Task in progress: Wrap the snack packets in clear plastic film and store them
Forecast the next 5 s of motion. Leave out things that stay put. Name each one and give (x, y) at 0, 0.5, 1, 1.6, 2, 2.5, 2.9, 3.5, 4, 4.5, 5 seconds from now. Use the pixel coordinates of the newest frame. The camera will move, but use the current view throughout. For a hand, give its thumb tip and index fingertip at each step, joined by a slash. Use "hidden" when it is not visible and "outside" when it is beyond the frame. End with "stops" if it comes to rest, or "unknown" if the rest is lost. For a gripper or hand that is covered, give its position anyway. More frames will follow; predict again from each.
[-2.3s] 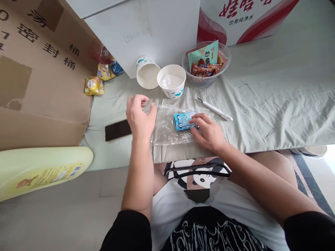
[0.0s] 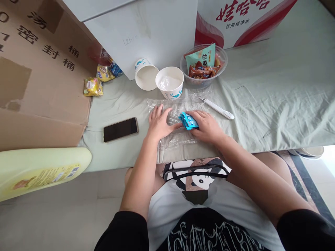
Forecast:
bunch of blue snack packets: (189, 121) (216, 102) (189, 47) (190, 65) stops
clear plastic film: (180, 125) (185, 120) (185, 121) (186, 123) (186, 123) (184, 126) (186, 125) (187, 126) (186, 125) (182, 123) (182, 124)
left hand: (180, 124)/(171, 109) (180, 122)/(171, 110) (180, 122)/(172, 111) (180, 121)/(173, 111) (179, 122)/(172, 111) (176, 122)/(172, 110) (175, 121)/(171, 109) (175, 121)/(171, 109) (174, 118)/(169, 106) (180, 144)/(178, 140) (183, 149)/(182, 145)
right hand: (190, 127)/(184, 113) (208, 105)/(210, 102) (188, 60)/(193, 37) (185, 57)/(180, 52) (183, 89)/(180, 80) (195, 141)/(185, 128) (220, 136)/(210, 133) (217, 143)/(220, 150) (204, 149)/(204, 152) (203, 141)/(201, 144) (201, 150)/(193, 142)

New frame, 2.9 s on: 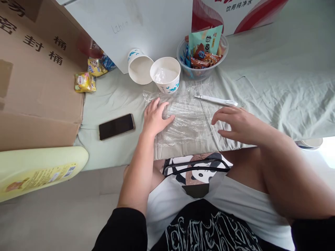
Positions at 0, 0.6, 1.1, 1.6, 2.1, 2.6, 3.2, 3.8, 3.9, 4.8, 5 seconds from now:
clear plastic film: (184, 120) (185, 121) (184, 120) (179, 118) (180, 119) (182, 118) (181, 111) (183, 108) (183, 108) (186, 113) (187, 113)
left hand: (172, 116)/(168, 104) (172, 116)/(168, 104) (171, 113)/(166, 101) (178, 140)/(175, 136) (181, 145)/(180, 140) (175, 142)/(179, 132) (152, 118)/(150, 119) (153, 110)/(148, 113) (153, 110)/(147, 113) (152, 109)/(151, 114) (150, 107)/(149, 111)
right hand: (220, 130)/(209, 128) (216, 138)/(219, 145) (203, 144)/(203, 148) (202, 136)/(200, 139) (200, 145)/(192, 137) (208, 123)/(202, 124) (206, 119)/(203, 116) (220, 101)/(218, 107) (219, 102)/(217, 109) (218, 106)/(219, 104) (222, 102)/(222, 105)

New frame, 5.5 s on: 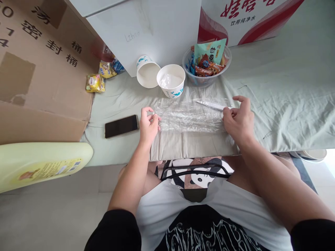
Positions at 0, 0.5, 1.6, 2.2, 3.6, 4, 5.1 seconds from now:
clear plastic film: (191, 116) (191, 118) (189, 118) (191, 123) (187, 131) (186, 132) (182, 123)
left hand: (156, 116)/(152, 113) (157, 116)/(160, 115) (182, 122)/(180, 110) (181, 129)/(180, 116) (168, 125)/(169, 121) (166, 126)/(172, 120) (178, 135)/(177, 129)
right hand: (226, 110)/(230, 100) (226, 112)/(229, 104) (193, 130)/(192, 116) (189, 138)/(182, 129) (205, 125)/(203, 127) (200, 135)/(194, 132) (189, 136)/(189, 140)

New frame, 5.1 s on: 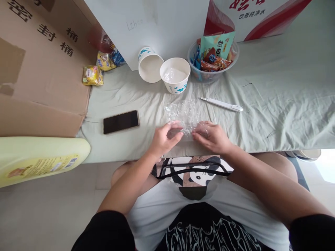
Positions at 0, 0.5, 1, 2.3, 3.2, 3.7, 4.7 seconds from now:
clear plastic film: (186, 119) (188, 119) (188, 119) (190, 118) (192, 119) (194, 119) (191, 122)
left hand: (182, 132)/(180, 126) (177, 121)/(175, 124) (175, 119)/(172, 117) (179, 126)/(182, 118) (182, 128)/(185, 116) (183, 127)/(185, 116) (181, 127)/(183, 119)
right hand: (193, 133)/(193, 137) (201, 121)/(197, 118) (201, 122)/(202, 102) (206, 120)/(201, 111) (219, 118)/(214, 114) (216, 121)/(212, 118) (196, 131)/(188, 125)

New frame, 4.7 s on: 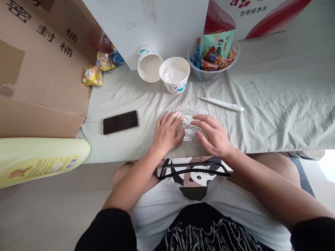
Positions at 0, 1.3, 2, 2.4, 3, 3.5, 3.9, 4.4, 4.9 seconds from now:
clear plastic film: (191, 123) (189, 118) (190, 117) (192, 116) (190, 119) (191, 122) (193, 125) (192, 127) (192, 129)
left hand: (181, 128)/(183, 119) (179, 124)/(179, 117) (176, 127)/(180, 129) (179, 126)/(180, 123) (176, 120)/(174, 116) (178, 121)/(176, 120) (180, 122)/(179, 118) (181, 123)/(181, 118) (180, 124)/(182, 117)
right hand: (195, 132)/(187, 125) (196, 137)/(190, 128) (198, 134)/(197, 121) (203, 124)/(203, 123) (205, 119)/(205, 109) (209, 120)/(205, 109) (211, 122)/(205, 111) (204, 120)/(204, 123) (203, 124)/(202, 122)

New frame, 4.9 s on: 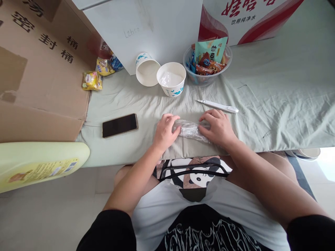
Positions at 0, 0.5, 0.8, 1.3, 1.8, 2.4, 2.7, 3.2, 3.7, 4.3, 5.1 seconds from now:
clear plastic film: (189, 130) (186, 128) (188, 128) (194, 126) (195, 126) (185, 135) (187, 140) (194, 128) (192, 122) (185, 125) (185, 123)
left hand: (178, 126)/(179, 120) (178, 127)/(183, 122) (179, 127)/(182, 122) (181, 128)/(182, 123) (181, 128)/(183, 123) (175, 120)/(177, 112) (169, 117)/(173, 111) (173, 117)/(176, 114) (189, 130)/(187, 131) (184, 123)/(182, 122) (187, 125)/(183, 119)
right hand: (200, 125)/(199, 123) (197, 133)/(187, 133) (199, 135)/(191, 136) (208, 119)/(208, 124) (209, 124)/(209, 127) (184, 156)/(178, 147) (185, 157)/(182, 160) (199, 125)/(199, 131) (198, 115)/(199, 116) (188, 121)/(189, 120) (188, 123)/(192, 114)

